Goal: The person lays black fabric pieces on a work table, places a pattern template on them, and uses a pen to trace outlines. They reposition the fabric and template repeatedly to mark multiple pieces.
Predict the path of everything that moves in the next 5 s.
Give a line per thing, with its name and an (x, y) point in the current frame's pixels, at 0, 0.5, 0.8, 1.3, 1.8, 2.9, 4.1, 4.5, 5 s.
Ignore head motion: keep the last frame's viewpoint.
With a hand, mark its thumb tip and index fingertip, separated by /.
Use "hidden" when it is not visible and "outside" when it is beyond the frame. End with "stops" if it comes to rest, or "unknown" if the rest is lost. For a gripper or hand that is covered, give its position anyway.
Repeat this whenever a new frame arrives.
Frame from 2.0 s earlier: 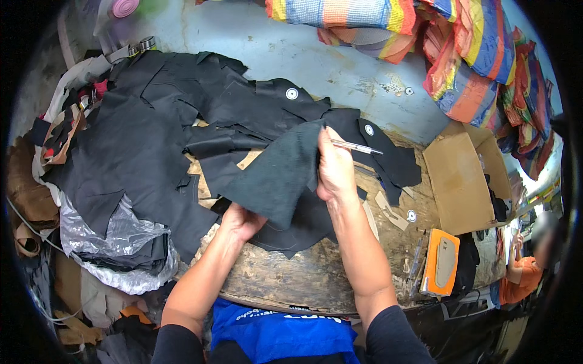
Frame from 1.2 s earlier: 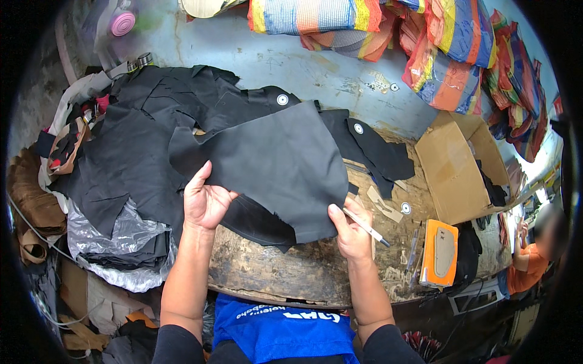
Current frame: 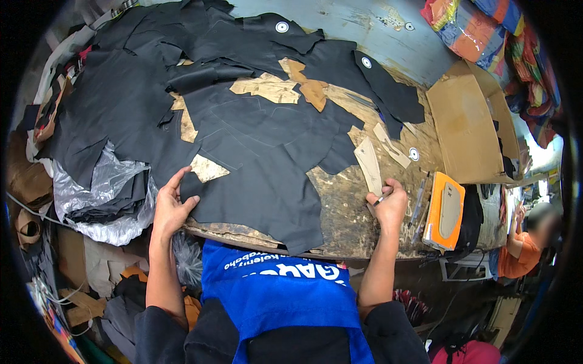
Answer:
marking pen: (380, 198) (381, 218) (333, 219) (339, 219) (342, 216) (290, 202) (324, 211) (273, 193) (229, 186)
irregular black fabric piece: (260, 196) (274, 200) (262, 205) (267, 207) (277, 201) (275, 182) (284, 182) stops
curved cream pattern template: (368, 166) (343, 169) (305, 186) (306, 194) (324, 178) (253, 199) (255, 199) (243, 195) (276, 195)
left hand: (196, 202)/(192, 168) (218, 205)/(207, 169) (206, 220)/(197, 183) (263, 185)/(247, 164) (282, 171)/(307, 151) (222, 200)/(212, 182) (292, 255)/(276, 212) (292, 254)/(278, 215) (294, 255)/(280, 220)
right hand: (368, 197)/(387, 182) (356, 208)/(372, 184) (316, 218)/(333, 196) (320, 209)/(334, 199) (327, 207)/(342, 196) (280, 201)/(281, 189) (310, 203)/(310, 196) (247, 202)/(244, 198) (221, 210)/(228, 205)

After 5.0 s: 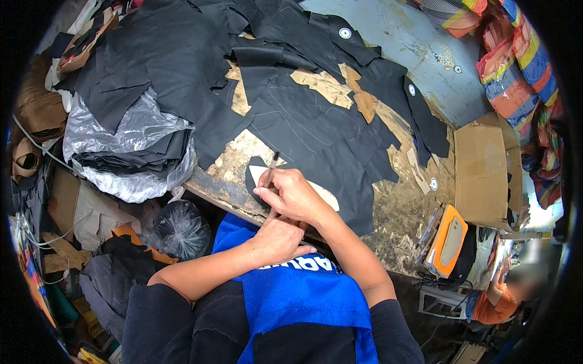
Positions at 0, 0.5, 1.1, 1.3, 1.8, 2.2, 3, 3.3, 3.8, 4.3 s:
marking pen: (271, 169) (263, 152) (348, 194) (357, 215) (295, 196) (293, 195) (303, 198) (331, 199) (346, 210) (354, 209)
curved cream pattern template: (310, 189) (315, 192) (287, 186) (289, 186) (297, 185) (299, 185) (294, 185) (300, 188) (290, 186) (289, 187)
left hand: (312, 250)/(306, 214) (312, 251)/(309, 208) (312, 249)/(308, 202) (311, 248)/(308, 202) (265, 159)/(271, 148) (267, 163)/(270, 148) (264, 163)/(269, 149) (286, 192)/(296, 176) (301, 217)/(310, 199) (307, 226)/(315, 203)
right hand: (258, 191)/(264, 187) (247, 163)/(252, 159) (331, 187)/(334, 190) (342, 210)/(344, 213) (269, 202)/(272, 197) (280, 200)/(283, 199) (285, 202)/(288, 199) (315, 202)/(319, 209) (325, 211)/(326, 212) (338, 205)/(340, 208)

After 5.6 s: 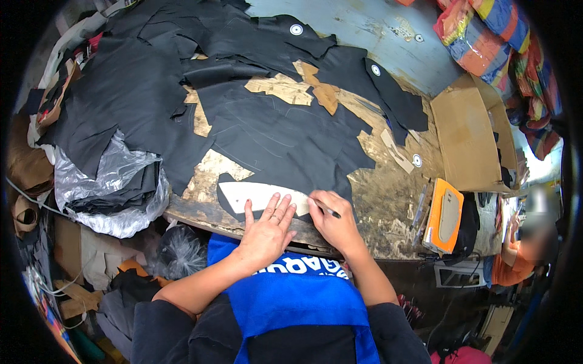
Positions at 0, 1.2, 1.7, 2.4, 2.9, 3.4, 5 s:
marking pen: (325, 208) (350, 223) (350, 221) (314, 186) (293, 157) (295, 152) (337, 209)
curved cream pattern template: (264, 194) (303, 191) (303, 191) (288, 179) (282, 184) (281, 181) (304, 194)
left hand: (293, 233)/(291, 206) (254, 216)/(246, 201) (317, 247)/(320, 210) (321, 247)/(317, 214) (323, 247)/(321, 211) (320, 248)/(324, 216) (296, 168)/(303, 167)
right hand: (309, 203)/(312, 200) (334, 212)/(343, 210) (338, 211)/(342, 208) (290, 189)/(292, 190) (275, 161)/(280, 164) (275, 154)/(279, 155) (315, 209)/(315, 208)

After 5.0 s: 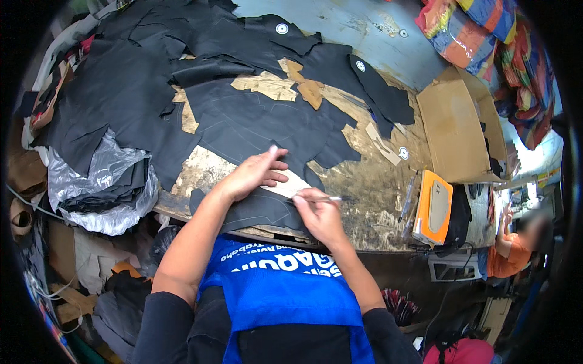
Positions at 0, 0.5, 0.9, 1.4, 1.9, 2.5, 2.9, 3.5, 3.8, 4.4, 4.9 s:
marking pen: (323, 198) (288, 182) (286, 184) (332, 198) (303, 187) (337, 218) (348, 202) (279, 141) (308, 168) (339, 179) (327, 180)
curved cream pattern template: (290, 185) (291, 175) (293, 174) (292, 183) (287, 179) (290, 184) (289, 181) (269, 174) (278, 172) (290, 180) (280, 201)
left hand: (281, 159)/(288, 158) (264, 137)/(279, 149) (265, 137)/(279, 150) (268, 140)/(277, 149) (275, 150)/(280, 150) (301, 215)/(306, 198) (304, 227)/(307, 199) (310, 231)/(310, 201) (310, 235)/(314, 206) (295, 239)/(299, 208) (288, 226)/(290, 192)
right hand: (301, 199)/(301, 198) (268, 186)/(270, 181) (266, 186)/(267, 181) (311, 198)/(313, 201) (288, 190)/(290, 190) (317, 213)/(319, 213) (326, 195)/(325, 196) (262, 146)/(266, 148) (291, 164)/(294, 164) (315, 172)/(314, 176) (306, 170)/(307, 174)

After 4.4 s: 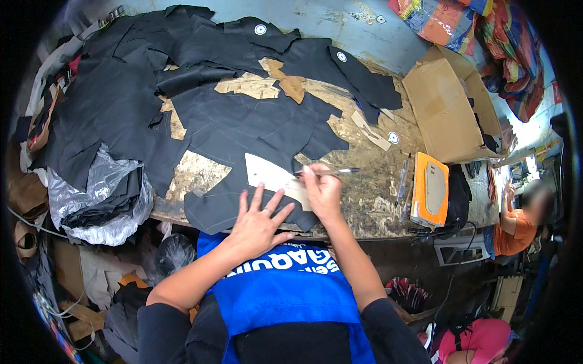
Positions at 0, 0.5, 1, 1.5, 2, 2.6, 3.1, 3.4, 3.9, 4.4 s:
marking pen: (328, 172) (317, 174) (321, 177) (263, 187) (254, 182) (337, 216) (350, 212) (385, 208) (384, 214) (413, 223)
irregular black fabric piece: (237, 193) (237, 193) (237, 193) (237, 193) (237, 193) (237, 193) (237, 193) (237, 193) (264, 190) (253, 180)
curved cream pattern template: (281, 178) (272, 200) (203, 194) (197, 190) (196, 188) (279, 203) (297, 191) (346, 175) (351, 172) (400, 173)
left hand: (291, 236)/(292, 205) (282, 224)/(281, 190) (207, 207)/(188, 183) (204, 199)/(178, 180) (195, 206)/(177, 188) (255, 287)/(242, 224) unknown
right hand: (304, 168)/(303, 172) (295, 166)/(296, 170) (296, 173)/(292, 180) (241, 190)/(244, 191) (251, 184)/(246, 179) (314, 212)/(316, 194) (332, 206)/(338, 189) (370, 196)/(380, 183) (371, 196)/(384, 184) (403, 205)/(417, 199)

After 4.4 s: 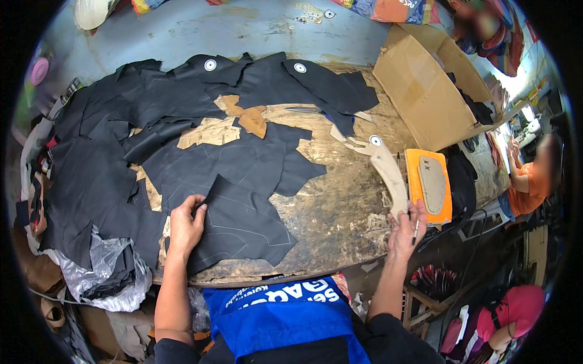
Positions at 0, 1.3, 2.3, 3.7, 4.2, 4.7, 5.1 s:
marking pen: (416, 227) (367, 168) (318, 174) (279, 182) (295, 183) (334, 163) (289, 185)
irregular black fabric piece: (239, 227) (241, 220) (235, 191) (217, 168) stops
curved cream pattern template: (391, 178) (431, 182) stops
small forked cardboard template: (351, 141) (346, 142) (295, 163) (254, 189) (274, 155) (340, 131) (273, 156)
long black fabric piece: (157, 138) (157, 138) (157, 138) (162, 138) (161, 164) (193, 166) (208, 167)
left hand: (203, 206)/(201, 199) (207, 204)/(211, 204) (216, 173)/(205, 167) (153, 148)/(129, 165) (122, 168)/(135, 144) (137, 180)/(147, 159) (187, 186)/(186, 159)
right hand: (401, 211)/(416, 200) (359, 155)/(361, 148) (307, 168)/(310, 159) (263, 200)/(268, 172) (262, 172)/(262, 171) (297, 152)/(301, 147) (263, 182)/(250, 182)

